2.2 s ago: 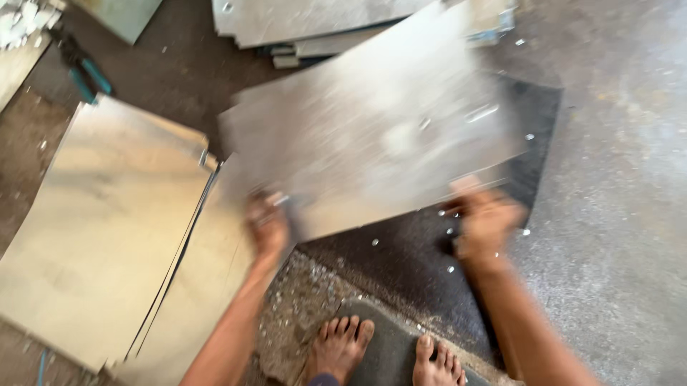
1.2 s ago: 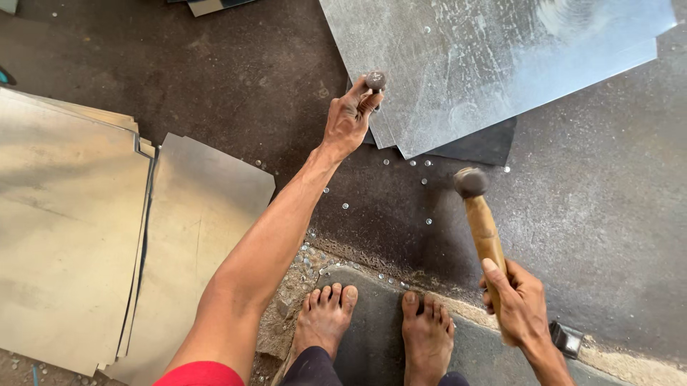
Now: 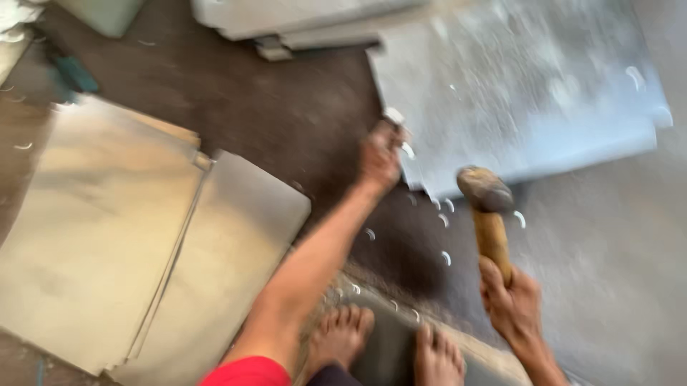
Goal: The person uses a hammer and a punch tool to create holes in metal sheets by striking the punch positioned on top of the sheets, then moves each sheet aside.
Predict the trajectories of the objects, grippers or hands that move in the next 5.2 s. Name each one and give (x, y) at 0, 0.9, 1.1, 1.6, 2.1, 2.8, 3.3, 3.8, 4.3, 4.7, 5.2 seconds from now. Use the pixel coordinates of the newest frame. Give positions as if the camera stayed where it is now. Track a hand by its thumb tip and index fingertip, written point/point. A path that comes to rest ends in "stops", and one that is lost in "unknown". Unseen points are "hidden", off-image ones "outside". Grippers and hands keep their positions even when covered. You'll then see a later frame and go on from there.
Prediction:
wooden-handled hammer: (492, 236) (436, 232) (436, 232) (436, 232) (436, 232) (436, 232) (436, 232) (436, 232) (484, 250) (492, 256) (655, 227)
steel punch: (394, 124) (407, 232) (407, 232) (407, 232) (407, 232) (407, 232) (407, 232) (394, 163) (401, 119) (406, 126) (413, 146)
notched metal sheet: (515, 86) (335, 30) (244, 20) stops
notched metal sheet: (97, 231) (97, 231) (97, 231) (17, 202) (84, 231) (182, 237) (285, 133) (276, 124) stops
stack of metal sheets: (101, 236) (101, 236) (101, 236) (19, 204) (87, 239) (168, 256) stops
left hand: (388, 137)/(385, 125) (236, 58)/(230, 56) (181, 110)/(154, 90) (133, 159)/(156, 123) (208, 207)/(203, 202) (298, 295)/(278, 233) (415, 256)/(403, 241) (409, 181)/(411, 163) (404, 128)/(403, 126) (406, 137)/(407, 130) (408, 154)/(411, 138)
right hand: (474, 268)/(470, 279) (395, 121)/(396, 109) (366, 178)/(376, 147) (370, 194)/(366, 174) (369, 189)/(346, 174) (321, 228)/(326, 210) (411, 164)/(410, 155) (471, 269)/(490, 255) (481, 296)/(494, 290) (470, 291)/(474, 302) (406, 330)/(418, 321)

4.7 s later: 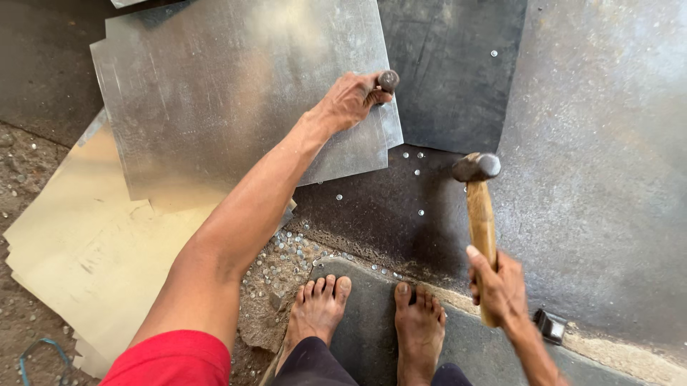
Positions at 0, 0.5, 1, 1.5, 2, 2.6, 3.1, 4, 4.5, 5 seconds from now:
wooden-handled hammer: (481, 225) (674, 178) (471, 215) (457, 243) (457, 243) (457, 243) (481, 222) (396, 175) (421, 260) (421, 260)
steel punch: (386, 85) (395, 108) (324, 76) (142, 176) (375, 106) (378, 64) (380, 75) (298, 114) (296, 284) (296, 284)
notched metal sheet: (247, 91) (247, 91) (247, 91) (246, 100) (456, 37) (457, 47) (439, 45) (439, 45) (430, 24) outside
left hand: (389, 97)/(390, 89) (394, 116)/(397, 97) (351, 89)/(352, 87) (148, 174)/(146, 168) (378, 117)/(379, 110) (369, 82)/(371, 71) (369, 91)/(370, 82) (361, 109)/(359, 94) (363, 138)/(343, 125) outside/(140, 1)
right hand: (468, 258)/(473, 268) (405, 299)/(419, 289) (479, 239)/(489, 251) (366, 162)/(366, 168) (439, 149)/(457, 120) (447, 122)/(454, 120) (475, 264)/(500, 257) (422, 250)/(429, 252) (466, 193)/(485, 186) (345, 79)/(353, 61)

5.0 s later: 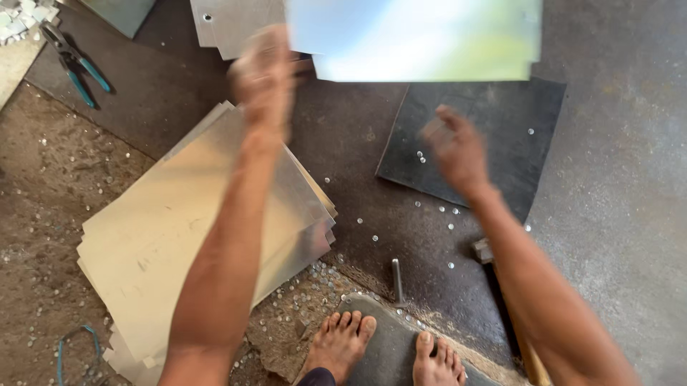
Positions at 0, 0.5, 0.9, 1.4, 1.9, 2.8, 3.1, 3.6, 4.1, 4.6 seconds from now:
wooden-handled hammer: (502, 295) (502, 295) (502, 295) (502, 295) (547, 291) (559, 168) (504, 286) (513, 303) (513, 303) (524, 286)
steel punch: (397, 282) (397, 282) (397, 282) (407, 296) (474, 138) (472, 148) (411, 147) (246, 221) (466, 169) (483, 133)
notched metal sheet: (419, 27) (375, 30) stops
notched metal sheet: (193, 231) (232, 228) (219, 231) (333, 160) (333, 160) (333, 160) (333, 160) (333, 161) (531, 111) (538, 117)
left hand: (290, 47)/(293, 48) (313, 232)/(282, 194) (306, 293)/(305, 245) (393, 285)/(400, 281) (462, 145)/(470, 131) (462, 151)/(475, 141) (415, 152)/(418, 146) (234, 224)/(229, 216) (442, 179)/(440, 173) (446, 144)/(449, 135)
right hand: (434, 130)/(442, 116) (348, 230)/(369, 201) (351, 233)/(351, 223) (473, 210)/(478, 195) (534, 335)/(563, 333) (452, 333)/(460, 327) (508, 318)/(513, 338) (419, 215)/(418, 220) (570, 200)/(559, 209) (511, 322)/(544, 317)

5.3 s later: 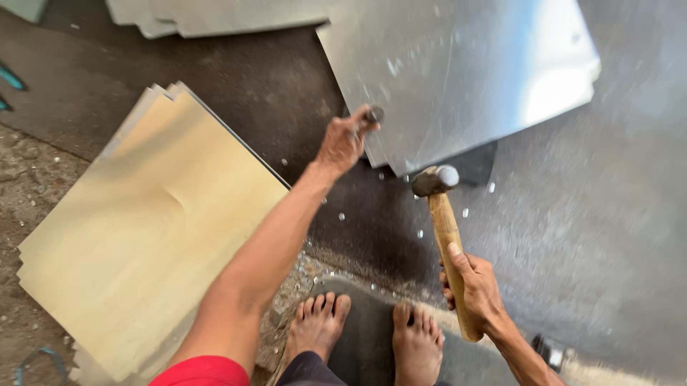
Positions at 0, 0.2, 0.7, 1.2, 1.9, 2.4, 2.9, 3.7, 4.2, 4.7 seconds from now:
wooden-handled hammer: (448, 236) (616, 163) (477, 224) (459, 260) (459, 260) (459, 260) (459, 260) (496, 259) (625, 159) (459, 243)
steel punch: (371, 117) (358, 120) (349, 127) (329, 236) (329, 236) (329, 236) (394, 190) (408, 109) (395, 122) (329, 119)
notched metal sheet: (456, 70) (456, 70) (456, 70) (437, 66) (280, 14) stops
notched metal sheet: (150, 225) (150, 225) (150, 225) (150, 225) (158, 235) (234, 165) (272, 149) stops
left hand: (371, 124)/(375, 107) (379, 129)/(385, 116) (382, 149)/(384, 136) (386, 141)/(382, 141) (251, 263)/(212, 227) (340, 272)/(341, 249) (379, 225)/(385, 220) (401, 116)/(405, 105) (397, 131)/(399, 124) (350, 133)/(350, 127)
right hand: (452, 257)/(443, 273) (406, 293)/(422, 295) (455, 276)/(464, 289) (485, 157)/(498, 162) (296, 212)/(309, 192) (374, 167)/(371, 159) (471, 197)/(475, 186) (494, 306)/(491, 317) (406, 317)/(421, 310) (465, 283)/(476, 298)

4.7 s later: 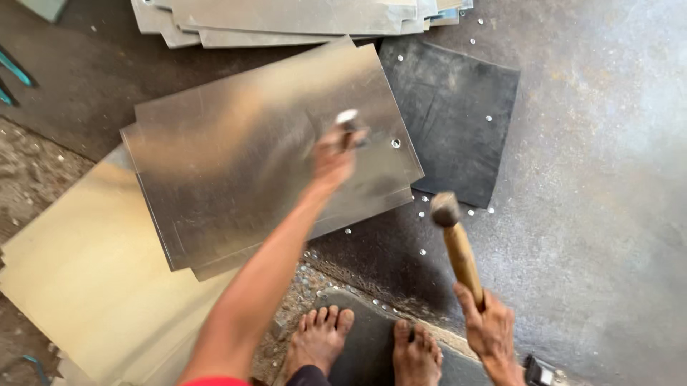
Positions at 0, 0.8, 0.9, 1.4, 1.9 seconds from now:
wooden-handled hammer: (458, 252) (463, 278) stops
steel punch: (349, 125) (248, 186) (274, 167) (280, 133) (389, 112)
notched metal sheet: (274, 155) (401, 105) (429, 99) (442, 79) (478, 100)
left hand: (355, 137)/(355, 131) (247, 182)/(251, 183) (278, 165)/(282, 162) (268, 136)/(276, 125) (370, 126)/(373, 121)
right hand: (460, 291)/(470, 306) (521, 148)/(529, 136) (496, 155)/(504, 141) (407, 169)/(407, 175) (424, 188)/(421, 191)

